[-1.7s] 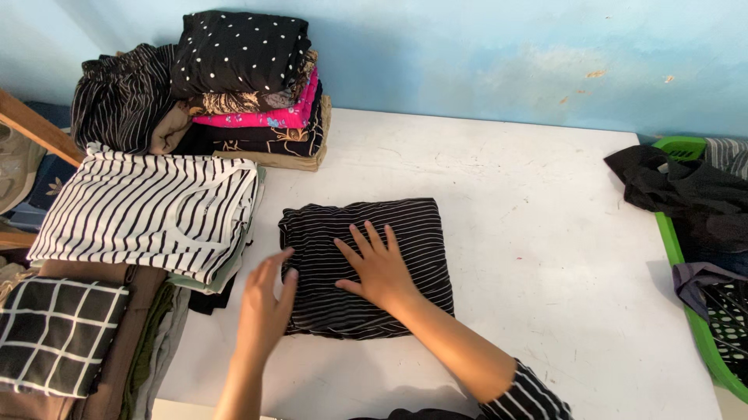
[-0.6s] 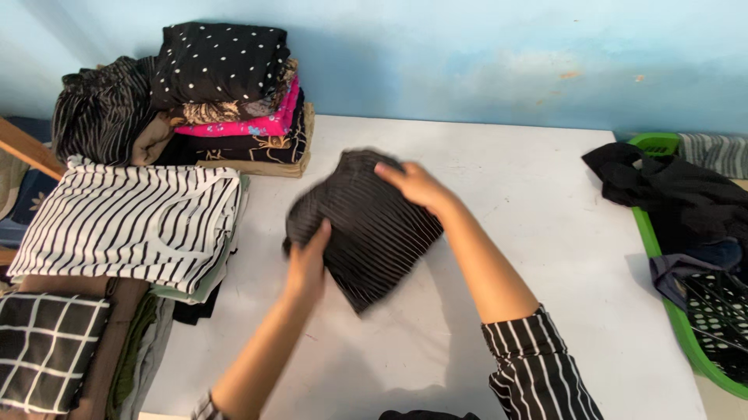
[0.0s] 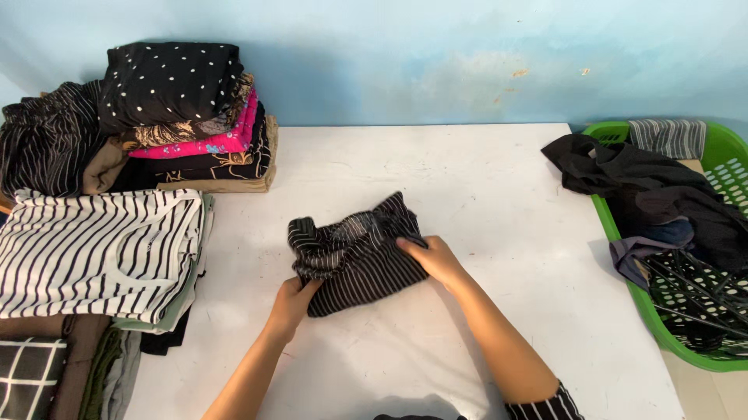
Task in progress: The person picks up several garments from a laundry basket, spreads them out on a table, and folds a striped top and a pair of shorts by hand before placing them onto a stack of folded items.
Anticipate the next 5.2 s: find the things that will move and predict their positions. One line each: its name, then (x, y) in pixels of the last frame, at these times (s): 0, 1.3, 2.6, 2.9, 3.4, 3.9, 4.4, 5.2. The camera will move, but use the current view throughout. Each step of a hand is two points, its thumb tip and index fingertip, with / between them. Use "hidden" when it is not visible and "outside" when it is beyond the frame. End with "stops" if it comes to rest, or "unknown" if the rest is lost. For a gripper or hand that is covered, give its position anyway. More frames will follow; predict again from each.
black pinstriped top: (359, 257) (366, 229) (376, 252) stops
left hand: (321, 274)/(322, 289) (320, 262)/(321, 261) (323, 220)/(321, 222) (311, 287)/(297, 254) (305, 292)/(301, 282) (337, 295)/(330, 295) (338, 307)/(325, 301) (307, 280)/(313, 280)
right hand: (397, 244)/(401, 255) (422, 233)/(419, 237) (408, 232)/(421, 200) (418, 291)/(434, 233) (435, 294)/(448, 291) (383, 277)/(353, 257) (379, 283)/(364, 258) (380, 286)/(374, 272)

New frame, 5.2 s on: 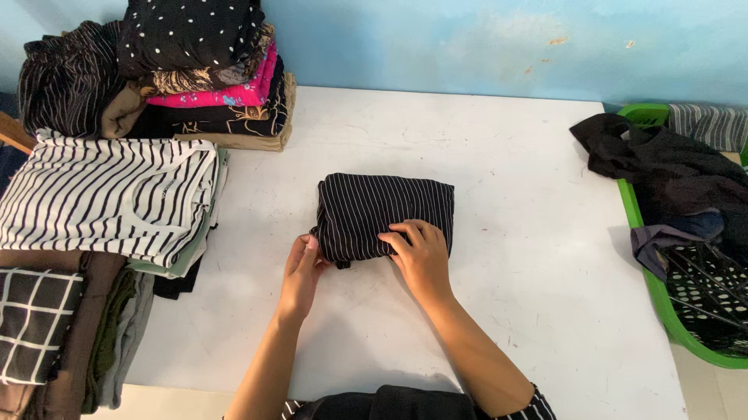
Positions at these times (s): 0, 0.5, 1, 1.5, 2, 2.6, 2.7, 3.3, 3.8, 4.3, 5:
black pinstriped top: (385, 218) (376, 227) (371, 228) (369, 242) (383, 227) (374, 228) (373, 227) (378, 230) (371, 231) (377, 235) (376, 225)
left hand: (316, 241)/(321, 242) (293, 220)/(309, 233) (270, 213)/(285, 218) (302, 187)/(302, 190) (340, 265)/(331, 263) (321, 182)/(324, 180) (325, 180)/(325, 176) (364, 220)/(352, 187) (327, 244)/(308, 220) (326, 218)/(319, 194) (322, 225)/(300, 225)
right hand: (388, 253)/(383, 238) (380, 270)/(377, 253) (358, 244)/(375, 237) (376, 213)/(398, 207) (411, 220)/(412, 228) (392, 167)/(397, 177) (409, 165)/(421, 198) (428, 203)/(434, 182) (438, 247)/(438, 255) (454, 216)/(449, 204) (433, 200)/(456, 202)

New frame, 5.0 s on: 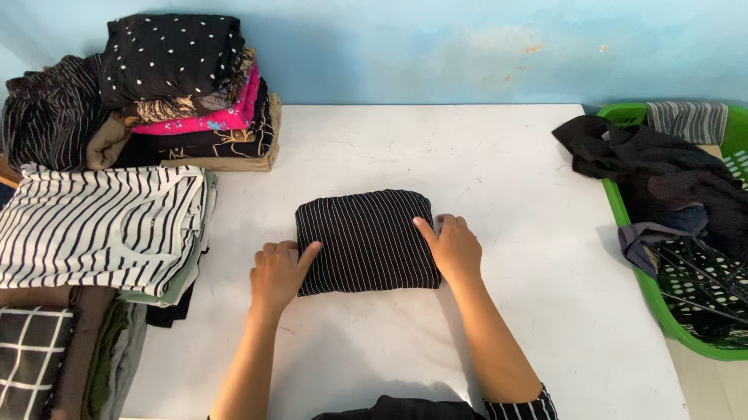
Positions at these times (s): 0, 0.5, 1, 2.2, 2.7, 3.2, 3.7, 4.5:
black pinstriped top: (367, 243) (354, 220) outside (192, 74) stops
gray, blue and black shorts: (685, 197) (685, 197) (685, 197) (685, 197) (685, 197) (685, 197) (685, 197) (701, 165)
left hand: (313, 246)/(291, 248) (306, 224)/(296, 214) (68, 2)/outside (223, 76)/(194, 41) (217, 52)/(195, 7) (434, 219)/(428, 184) (568, 251)/(573, 228) (527, 164)/(576, 182)
right hand: (421, 215)/(444, 215) (396, 198)/(402, 194) outside (250, 67)/(258, 45) (313, 161)/(317, 145) (449, 213)/(454, 203) (666, 248)/(671, 243) (587, 178)/(593, 162)

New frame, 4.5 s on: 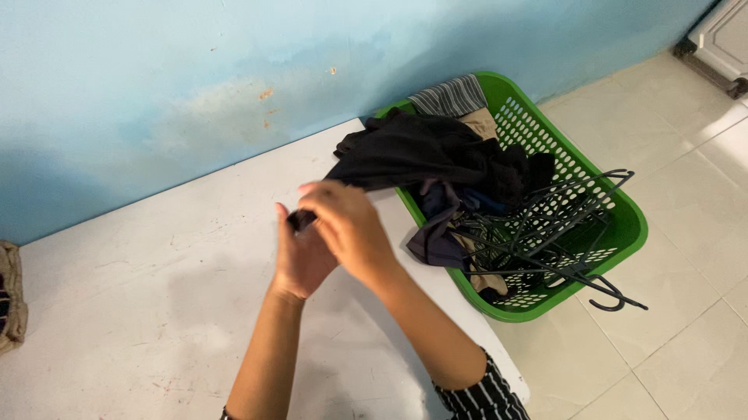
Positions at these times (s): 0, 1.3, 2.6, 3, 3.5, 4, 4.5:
gray, blue and black shorts: (409, 161) (193, 328) (89, 375) (54, 385) (73, 393) (108, 304) (118, 211)
left hand: (279, 213)/(339, 206) (171, 360)/(194, 328) (154, 338)/(154, 308) outside (49, 404)/(45, 396) outside outside
right hand: (315, 218)/(304, 206) (279, 256)/(265, 238) (133, 348)/(112, 306) (145, 339)/(179, 332) (149, 336)/(199, 306) (215, 190)/(270, 151) (268, 203)/(275, 205)

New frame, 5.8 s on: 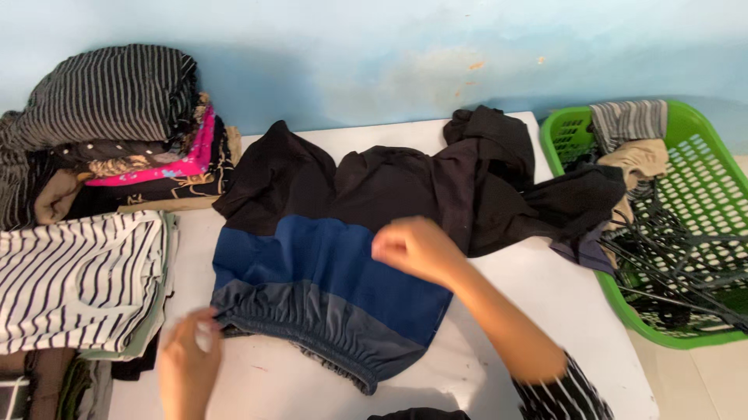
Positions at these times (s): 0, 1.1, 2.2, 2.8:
gray, blue and black shorts: (341, 254) (363, 220) (299, 145) (324, 152)
left hand: (213, 330)/(215, 313) (300, 244)/(303, 237) (75, 88)/(88, 79) (178, 118)/(176, 105)
right hand: (378, 255)/(379, 251) (379, 116)/(383, 122) (469, 78)/(494, 95) (450, 74)/(458, 62)

